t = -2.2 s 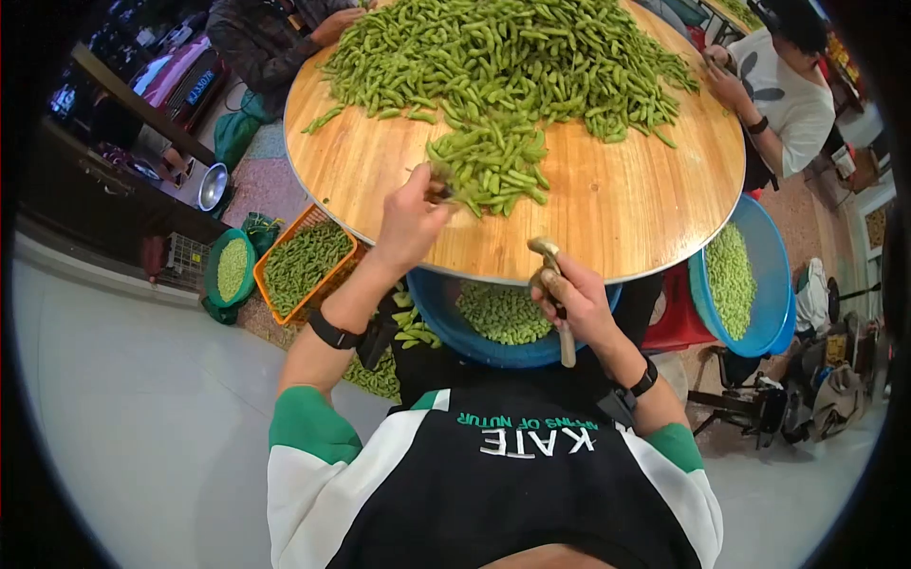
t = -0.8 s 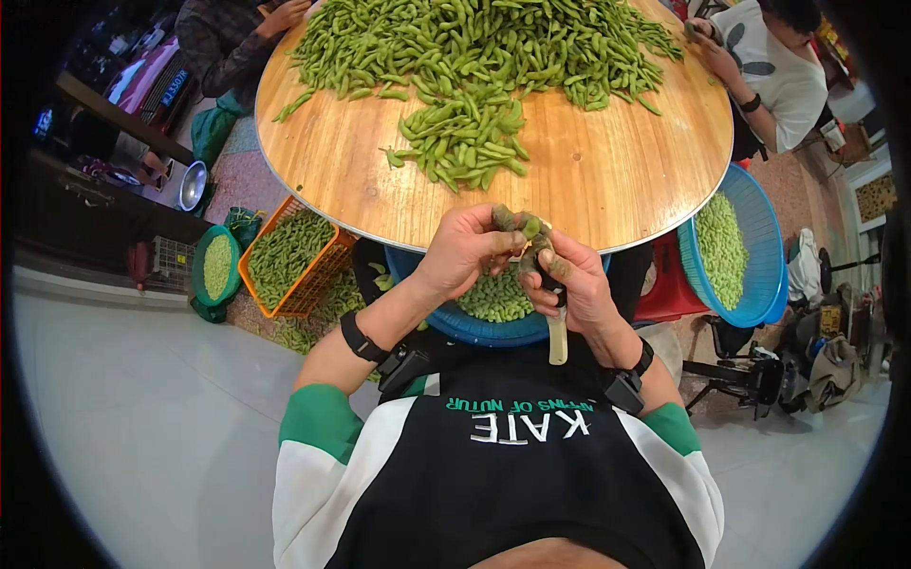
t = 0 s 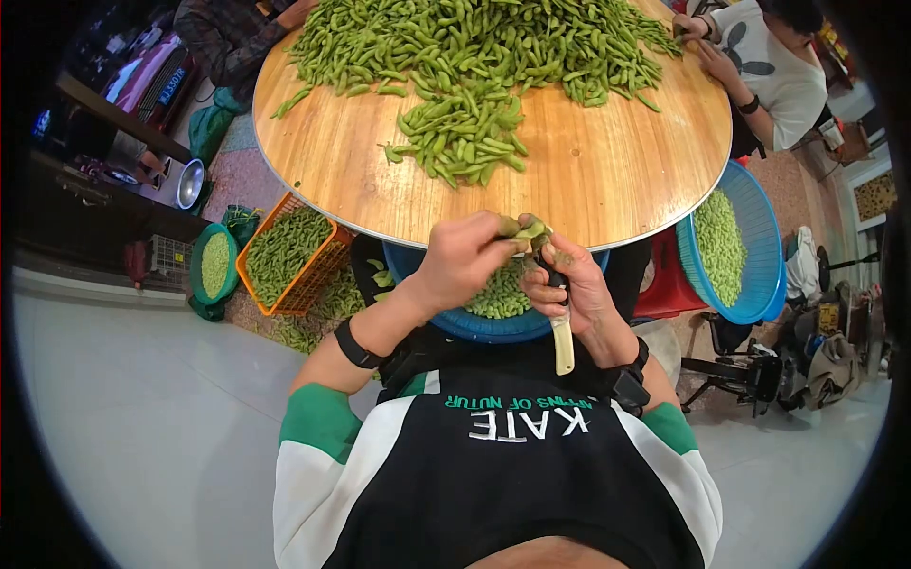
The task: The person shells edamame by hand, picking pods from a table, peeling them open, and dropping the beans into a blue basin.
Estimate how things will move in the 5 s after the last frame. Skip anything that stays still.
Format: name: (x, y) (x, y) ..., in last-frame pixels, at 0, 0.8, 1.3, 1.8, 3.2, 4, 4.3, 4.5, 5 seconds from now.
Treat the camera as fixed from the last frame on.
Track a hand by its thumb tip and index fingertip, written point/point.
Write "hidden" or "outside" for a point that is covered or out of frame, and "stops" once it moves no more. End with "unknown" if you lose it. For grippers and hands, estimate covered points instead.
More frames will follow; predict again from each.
small knife with cream handle: (559, 320) (551, 272) (545, 279) (539, 286) (552, 312) (557, 324) (569, 295) (556, 298) (546, 295)
green edamame pod: (530, 232) (527, 264) (523, 276) (436, 280) hidden hidden hidden hidden hidden
green edamame pod: hidden hidden hidden hidden (517, 236) (528, 261) (526, 292) (425, 304) hidden
left hand: (518, 246)/(510, 236) (513, 276)/(507, 272) (501, 281)/(507, 271) (430, 284)/(432, 276) (509, 245)/(513, 237) (515, 263)/(515, 267) (513, 300)/(510, 290) (414, 308)/(419, 300) (446, 250)/(448, 240)
right hand: (553, 245)/(531, 237) (535, 268)/(545, 258) (535, 284)/(539, 272) (523, 281)/(525, 271) (538, 262)/(515, 236) (531, 281)/(525, 260) (545, 295)/(545, 285) (534, 302)/(538, 290) (526, 297)/(519, 278)

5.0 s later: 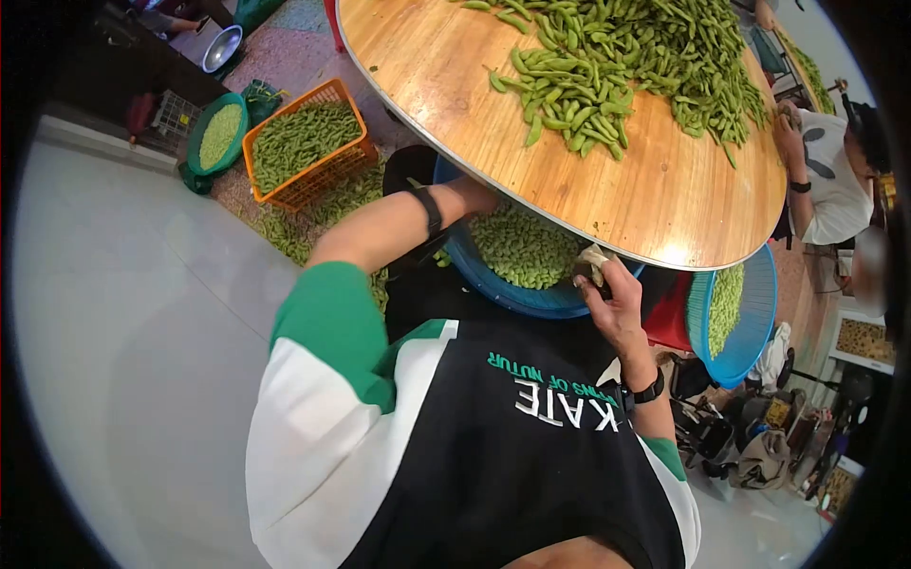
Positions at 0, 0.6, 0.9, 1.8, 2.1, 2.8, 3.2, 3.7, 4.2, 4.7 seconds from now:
small knife with cream handle: (604, 287) (599, 281) (598, 287) (642, 296) (641, 291) (636, 286) (638, 293) (648, 307) (641, 330) (638, 331)
green edamame pod: hidden hidden hidden hidden hidden (646, 195) (648, 205) (649, 230) (641, 249) (652, 241)
left hand: (496, 199)/(500, 191) (527, 201)/(527, 187) (518, 190)/(519, 175) (491, 186)/(489, 185) (582, 111)/(570, 100) (631, 196)/(635, 186) (641, 213)/(648, 202) (640, 229)/(641, 224) (623, 250)/(624, 239) (647, 248)/(634, 237)
right hand: (581, 282)/(585, 261) (579, 275)/(578, 260) (579, 281)/(579, 268) (657, 251)/(653, 219) (666, 239)/(658, 212) (655, 220)/(640, 201) (650, 236)/(639, 211) (657, 250)/(641, 228) (652, 263)/(637, 244) (656, 265)/(646, 254)

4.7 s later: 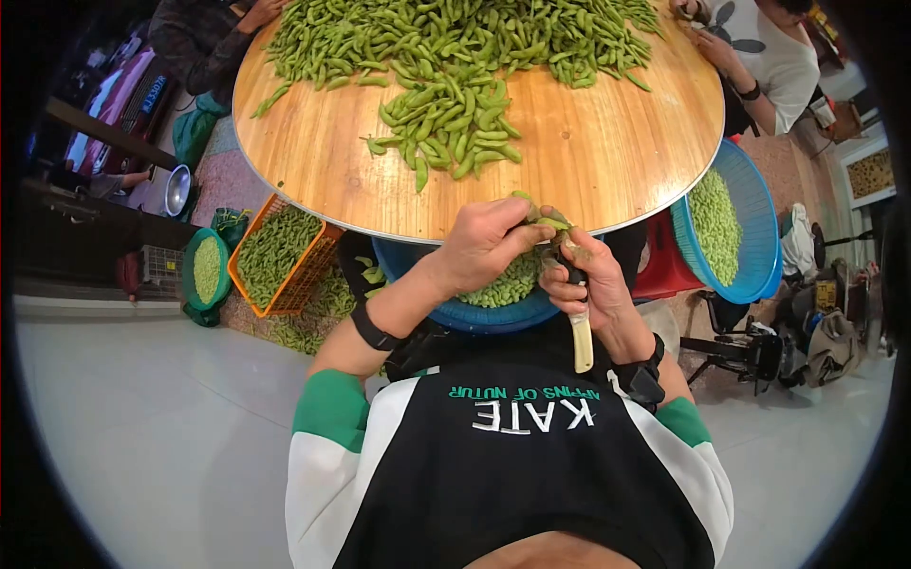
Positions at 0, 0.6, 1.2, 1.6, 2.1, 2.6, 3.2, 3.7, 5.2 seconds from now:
small knife with cream handle: (579, 316) (578, 306) (601, 307) (589, 311) (586, 309) (574, 297) (578, 303) (583, 320) (593, 317)
green edamame pod: (552, 223) (540, 221) (562, 235) (499, 247) hidden hidden hidden hidden hidden
green edamame pod: hidden hidden hidden hidden hidden (544, 210) (552, 224) (545, 240) (545, 260)
left hand: (546, 234)/(530, 230) (540, 215)/(543, 224) (540, 254)/(552, 230) (483, 252)/(485, 241) (477, 155)/(481, 152) (534, 216)/(534, 221) (536, 227)/(543, 219) (527, 242)/(525, 228) (526, 251)/(538, 238)
right hand: (569, 243)/(554, 238) (560, 237)/(544, 240) (580, 250)/(561, 234) (572, 252)/(552, 222) (562, 257)/(543, 236) (562, 236)/(539, 235) (565, 246)/(542, 236) (564, 248)/(542, 241) (572, 270)/(558, 238)

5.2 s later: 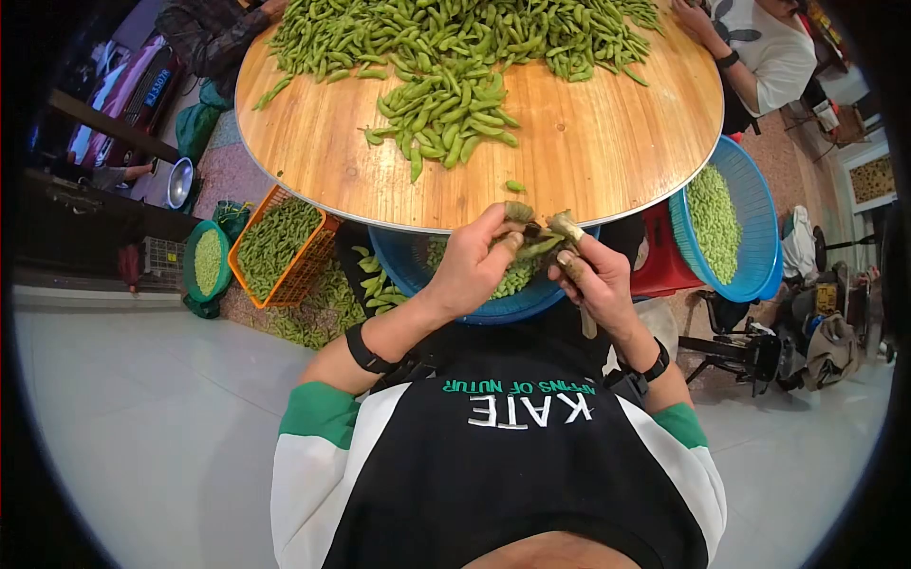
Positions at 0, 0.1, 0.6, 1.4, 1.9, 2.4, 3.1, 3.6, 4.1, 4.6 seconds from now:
small knife with cream handle: (585, 306) (581, 304) (576, 306) (582, 305) (582, 300) (565, 297) (572, 305) (570, 297) (569, 298) (545, 262)
green edamame pod: (537, 248) (546, 243) (533, 242) (430, 239) hidden hidden hidden hidden hidden hidden
short green edamame pod: (514, 186) (514, 186) (514, 186) (514, 186) (515, 188) (538, 226) (531, 237) (535, 238) (529, 253) (522, 246)
left hand: (517, 238)/(529, 225) (518, 235)/(524, 219) (526, 252)/(529, 229) (421, 253)/(418, 239) (521, 197)/(522, 185) (538, 231)/(536, 222) (525, 241)/(527, 234) (526, 242)/(528, 247) (518, 256)/(517, 262) (519, 261)/(514, 260)
right hand: (563, 258)/(550, 226) (560, 257)/(546, 227) (558, 244)/(536, 221) (560, 250)/(545, 230) (570, 241)/(555, 222) (551, 244)/(532, 237) (548, 258)/(532, 235) (549, 250)/(535, 229) (541, 250)/(538, 251) (528, 264)/(538, 253)

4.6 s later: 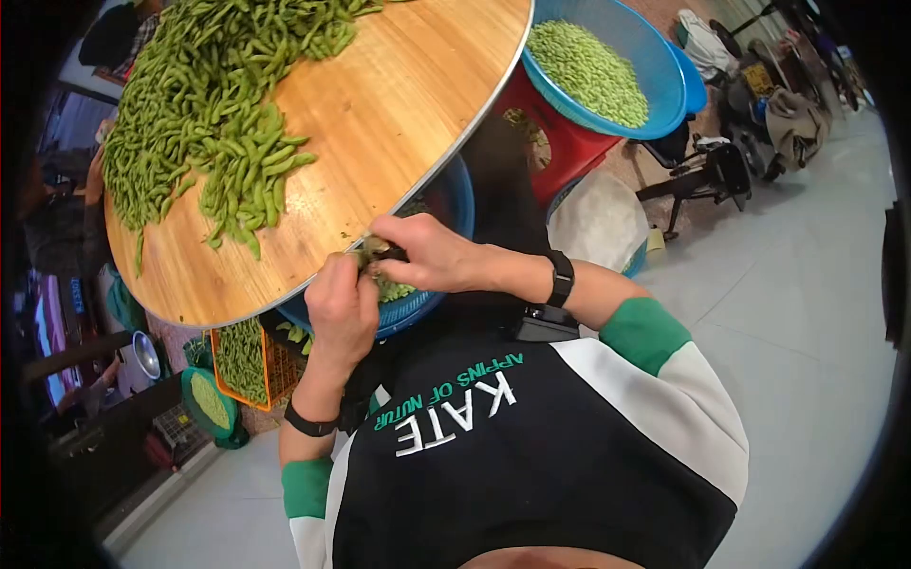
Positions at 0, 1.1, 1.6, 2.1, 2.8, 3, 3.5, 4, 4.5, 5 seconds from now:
small knife with cream handle: (394, 255) (414, 286) (395, 283) (382, 293) (396, 287) (402, 282) (410, 274) (406, 241) (422, 280) (410, 294)
green edamame pod: hidden hidden (260, 220) (307, 228) (324, 233) (333, 240) (349, 238) (278, 335) hidden hidden
curved green edamame pod: hidden hidden hidden (268, 238) (268, 238) (268, 238) (268, 238) (268, 238) (279, 227) (303, 249)
left hand: (366, 273)/(360, 276) (254, 230)/(251, 217) (262, 223)/(265, 219) (297, 236)/(297, 231) (315, 246)/(317, 235) (321, 247)/(327, 239) (337, 246)/(338, 253) (287, 352)/(282, 338) (299, 235)/(298, 233) (319, 247)/(330, 255)
right hand: (378, 269)/(381, 251) (358, 254)/(336, 239) (336, 239)/(316, 231) (329, 237)/(307, 237) (346, 248)/(330, 242) (356, 249)/(332, 238) (364, 247)/(346, 225) (384, 260)/(378, 244) (368, 231)/(348, 218) (355, 243)/(327, 232)

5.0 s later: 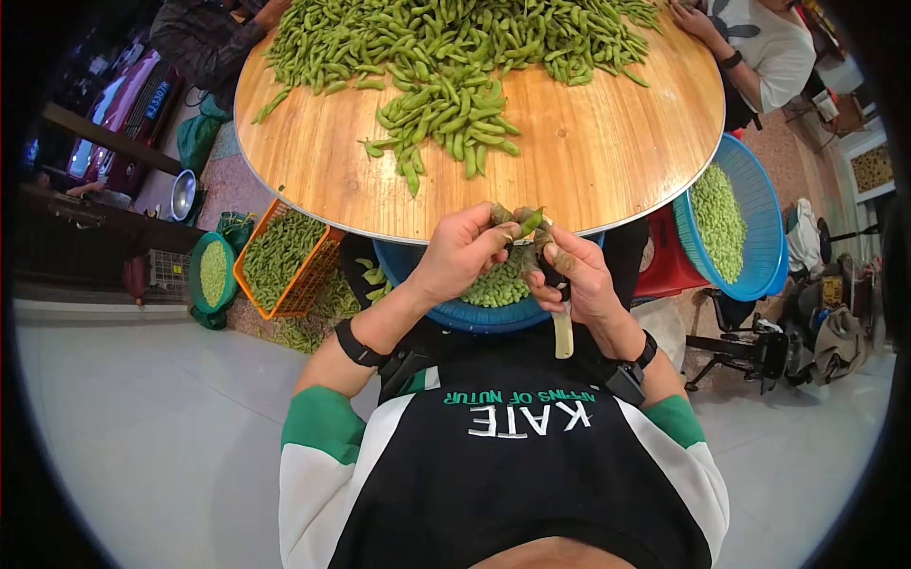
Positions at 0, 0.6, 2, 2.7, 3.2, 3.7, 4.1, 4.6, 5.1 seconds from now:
small knife with cream handle: (562, 310) (566, 320) (556, 255) (550, 264) (552, 273) (535, 285) (553, 295) (547, 305) (549, 306)
curved green edamame pod: (528, 223) (532, 241) (519, 257) (512, 275) (518, 277) hidden hidden hidden hidden
green edamame pod: (413, 181) (413, 181) (413, 181) (413, 181) (413, 181) (413, 181) (415, 172) (505, 231) (507, 229)
left hand: (511, 227)/(513, 239) (512, 224)/(532, 234) (508, 265)/(506, 259) (518, 287)/(511, 287) (504, 283)/(519, 264) (397, 281)/(390, 281) (414, 183)/(405, 177) (493, 239)/(495, 238) (498, 237)/(498, 239)
right hand: (551, 246)/(520, 220) (560, 249)/(529, 241) (538, 251)/(546, 220) (534, 263)/(538, 250) (544, 272)/(545, 259) (519, 280)/(525, 271) (526, 272)/(516, 246) (526, 247)/(503, 235) (525, 254)/(506, 238)

